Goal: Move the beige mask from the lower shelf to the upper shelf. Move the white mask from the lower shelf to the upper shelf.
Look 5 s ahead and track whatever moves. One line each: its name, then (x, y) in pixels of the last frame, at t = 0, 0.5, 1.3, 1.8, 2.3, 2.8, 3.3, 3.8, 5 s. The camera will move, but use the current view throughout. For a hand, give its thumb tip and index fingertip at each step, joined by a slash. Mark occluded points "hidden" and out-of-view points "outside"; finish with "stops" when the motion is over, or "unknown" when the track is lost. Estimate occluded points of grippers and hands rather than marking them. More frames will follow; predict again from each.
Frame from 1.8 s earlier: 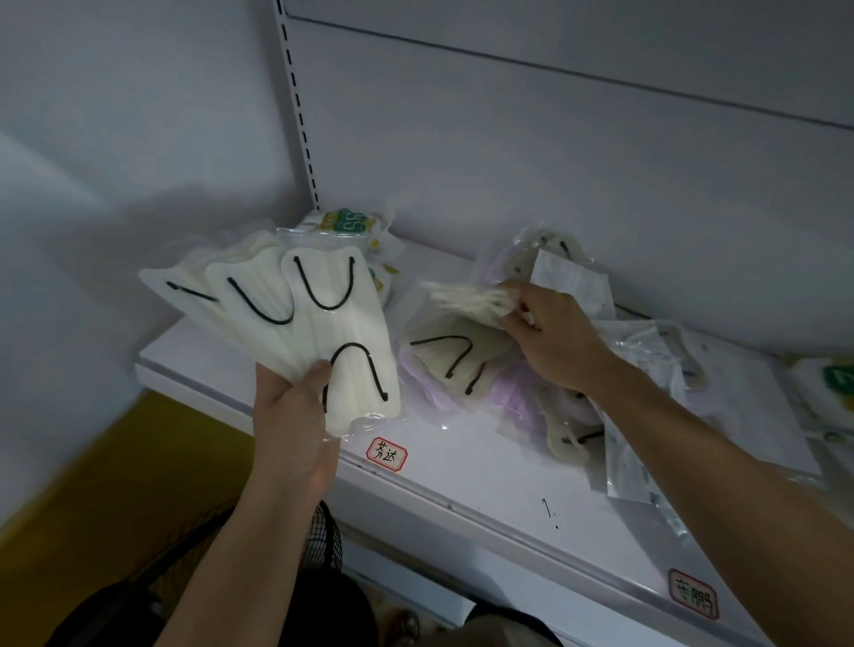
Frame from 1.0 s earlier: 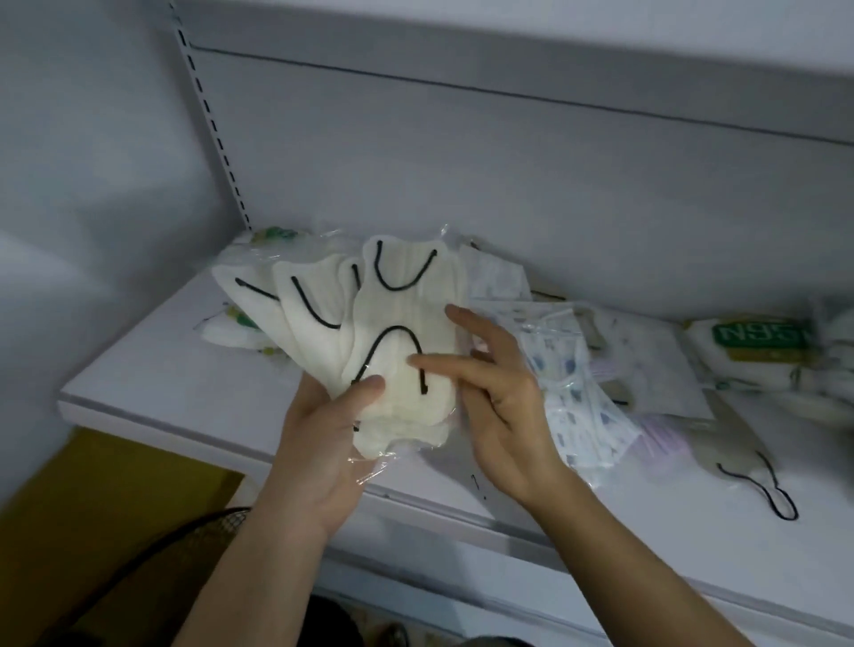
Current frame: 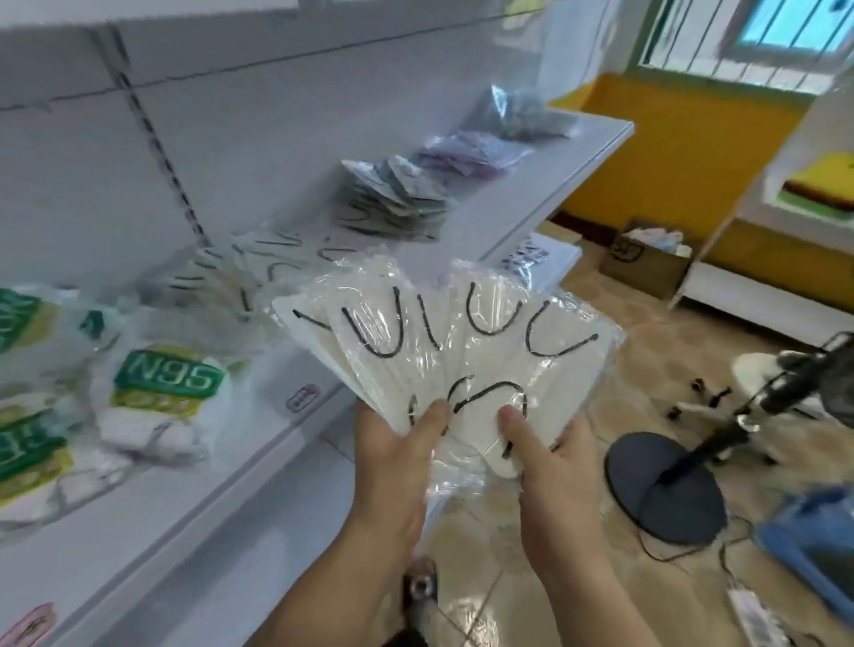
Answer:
bunch of cream masks with black loops: (447, 360) (571, 210) (258, 275) (236, 271) stops
left hand: (442, 405)/(421, 367) (546, 204)/(541, 187) (293, 269)/(309, 277) (236, 436)/(194, 439) unknown
right hand: (506, 412)/(518, 397) (596, 212)/(599, 212) (334, 218)/(330, 218) (342, 336)/(311, 294) outside outside outside outside outside

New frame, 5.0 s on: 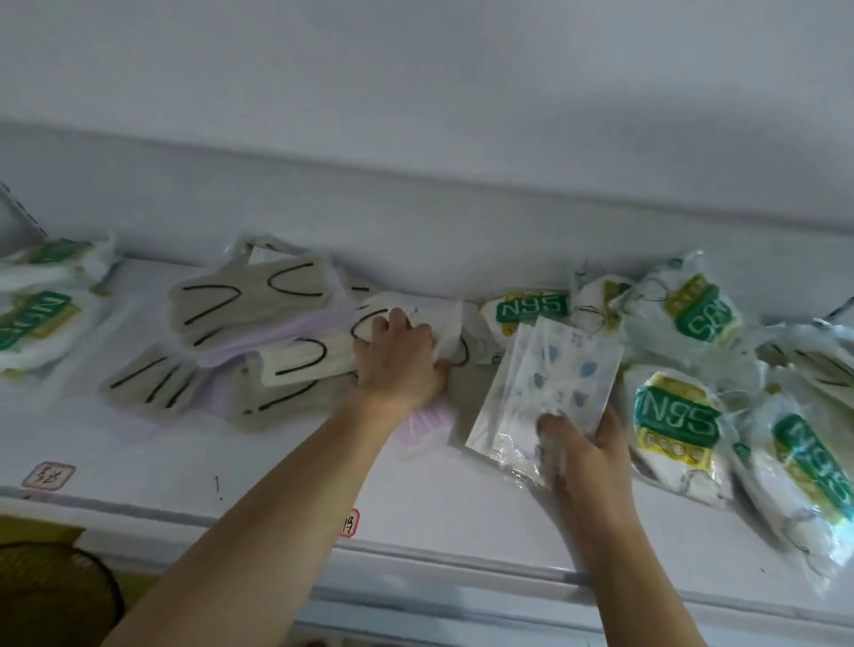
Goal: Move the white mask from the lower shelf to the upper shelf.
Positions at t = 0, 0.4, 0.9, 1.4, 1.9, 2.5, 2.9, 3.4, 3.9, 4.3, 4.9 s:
bunch of white patterned masks: (547, 398) (547, 398) (452, 399) (363, 389) (286, 379) (240, 372) (238, 367) (102, 340) (85, 355) (87, 356) (134, 346)
bunch of beige masks with black loops: (254, 296) (254, 296) (254, 296) (254, 296) (254, 296) (254, 296) (254, 296) (175, 294) outside stops
single cream mask with black loops: (327, 350) (327, 350) (327, 350) (327, 350) (318, 340) (306, 329) (162, 356) stops
left hand: (449, 361)/(420, 341) (395, 318)/(397, 327) (418, 408)/(438, 380) (296, 361)/(342, 379) (277, 380)/(299, 364) (236, 388)/(248, 354) (233, 386)/(242, 351) (111, 352)/(104, 328) (87, 363)/(82, 330) (86, 360)/(84, 328) (135, 354)/(138, 325)
right hand: (539, 427)/(556, 384) (541, 425)/(548, 392) (452, 403)/(458, 369) (379, 400)/(379, 351) (307, 393)/(299, 346) (439, 313)/(429, 311) (412, 345)/(428, 357) (270, 319)/(271, 277) (262, 269)/(284, 250) (302, 265)/(318, 264) (395, 258)/(405, 256)

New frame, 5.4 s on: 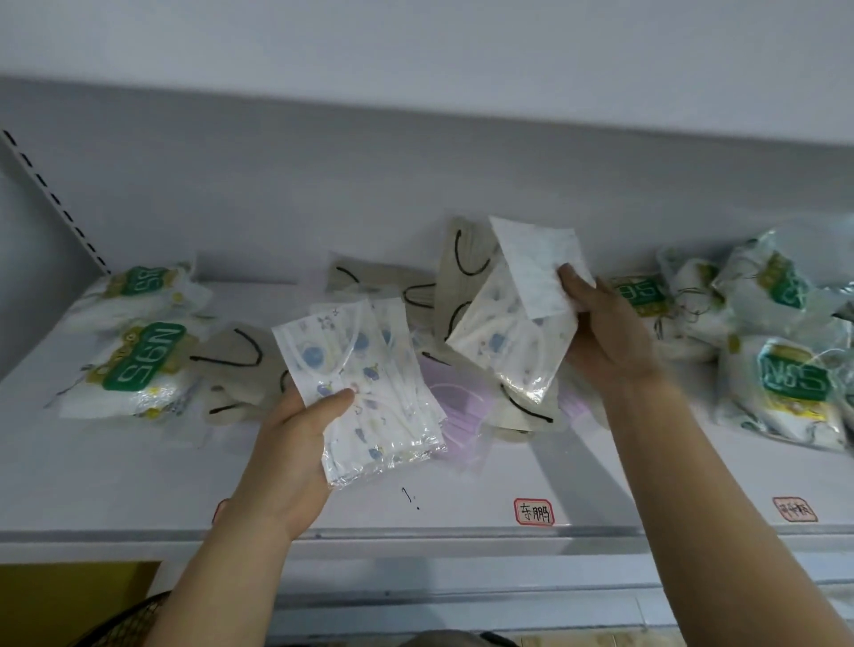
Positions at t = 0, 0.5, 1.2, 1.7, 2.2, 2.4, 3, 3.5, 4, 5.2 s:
bunch of white patterned masks: (360, 387) (428, 428) (250, 392) (302, 352) (319, 381) (320, 382) (369, 337) (750, 391) outside outside
left hand: (355, 392)/(353, 357) (422, 417)/(431, 400) (247, 399)/(247, 365) (309, 356)/(307, 340) (308, 388)/(313, 365) (309, 388)/(311, 366) (365, 359)/(372, 337) (707, 392)/(671, 353) outside outside
right hand: (552, 276)/(534, 268) (429, 373)/(449, 327) (435, 306)/(422, 293) (417, 340)/(398, 350) (448, 300)/(440, 285) (417, 341)/(437, 288) (438, 320)/(431, 308) (754, 403)/(811, 395) outside outside

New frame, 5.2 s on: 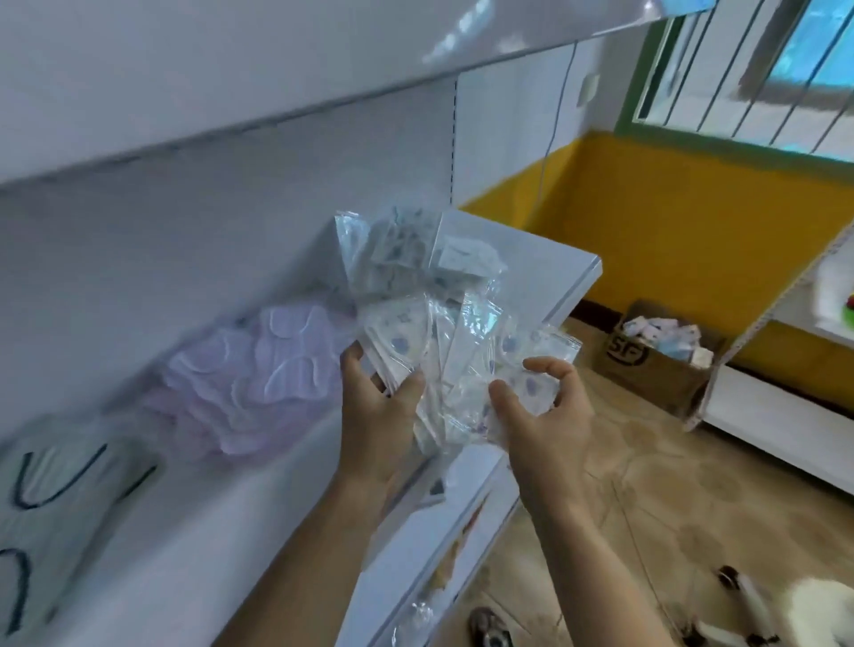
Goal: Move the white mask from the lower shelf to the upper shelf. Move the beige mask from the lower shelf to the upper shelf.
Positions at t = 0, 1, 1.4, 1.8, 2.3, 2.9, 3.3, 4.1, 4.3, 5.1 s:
bunch of white patterned masks: (456, 367) (403, 243) hidden hidden hidden hidden hidden hidden hidden hidden
left hand: (418, 372)/(384, 337) (151, 461)/(100, 450) unknown
right hand: (496, 378)/(522, 364) (268, 418)/(255, 384) outside unknown

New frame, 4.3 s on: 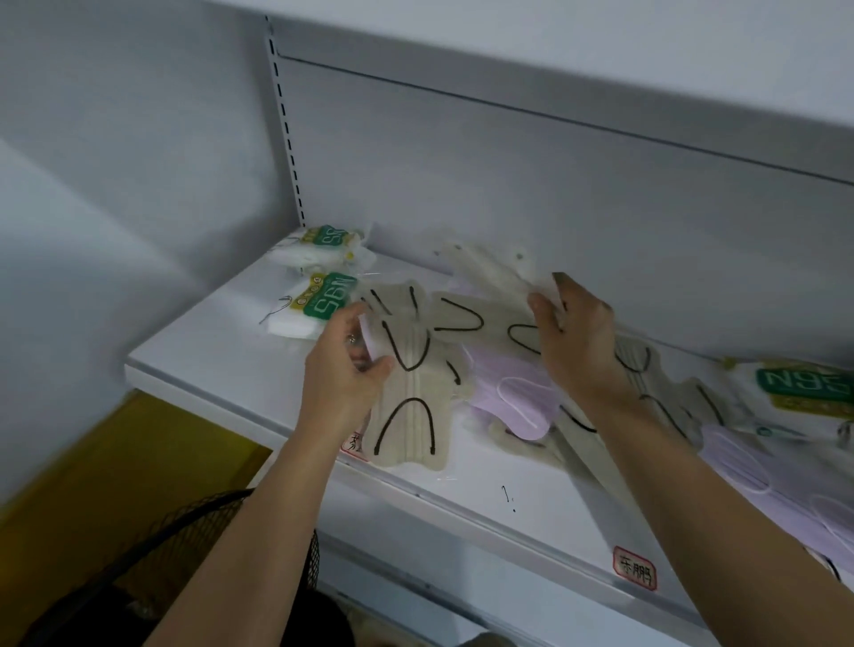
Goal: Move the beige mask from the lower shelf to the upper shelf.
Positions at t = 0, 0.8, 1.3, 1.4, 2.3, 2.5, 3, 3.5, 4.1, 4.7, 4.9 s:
bunch of beige masks with black loops: (407, 387) (396, 349) (426, 339) (464, 330) (761, 401) (782, 422) (831, 483) outside outside outside outside
purple mask with white loops: (511, 394) (511, 394) (511, 394) (511, 394) (513, 396) (538, 361) stops
left hand: (393, 357)/(371, 307) (404, 353)/(381, 302) (436, 337)/(406, 291) (461, 338)/(441, 294) (546, 330)/(549, 260) (608, 450)/(664, 424) (683, 385)/(694, 390) (699, 412)/(727, 387) (740, 315)/(728, 302) outside outside
right hand: (541, 296)/(536, 300) (515, 333)/(498, 289) (543, 292)/(541, 293) (522, 316)/(520, 314) (765, 396)/(767, 390) (793, 417)/(788, 405) (845, 480)/(831, 462) outside outside outside outside

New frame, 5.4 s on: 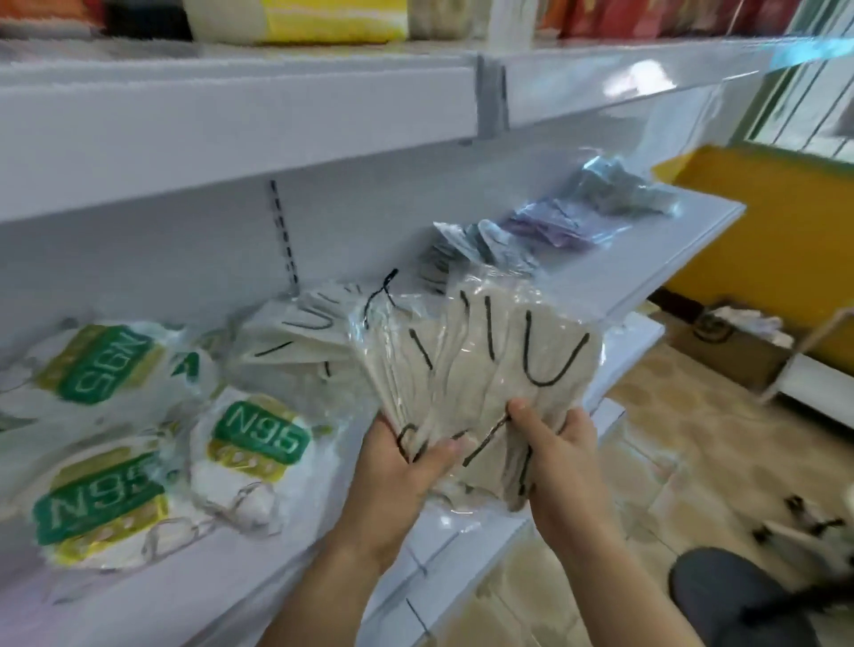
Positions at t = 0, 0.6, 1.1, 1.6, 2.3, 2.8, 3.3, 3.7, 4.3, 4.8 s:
bunch of beige masks with black loops: (474, 387) (720, 319) (643, 233) (524, 230) (531, 239) hidden hidden hidden hidden hidden
left hand: (464, 446)/(445, 397) (697, 350)/(671, 328) (606, 252)/(612, 259) (472, 265)/(455, 277) (430, 337)/(385, 317) outside unknown
right hand: (512, 401)/(518, 390) (726, 346)/(726, 341) (658, 261)/(657, 263) (531, 242)/(532, 220) (474, 312)/(454, 269) outside/(34, 605) outside outside outside outside

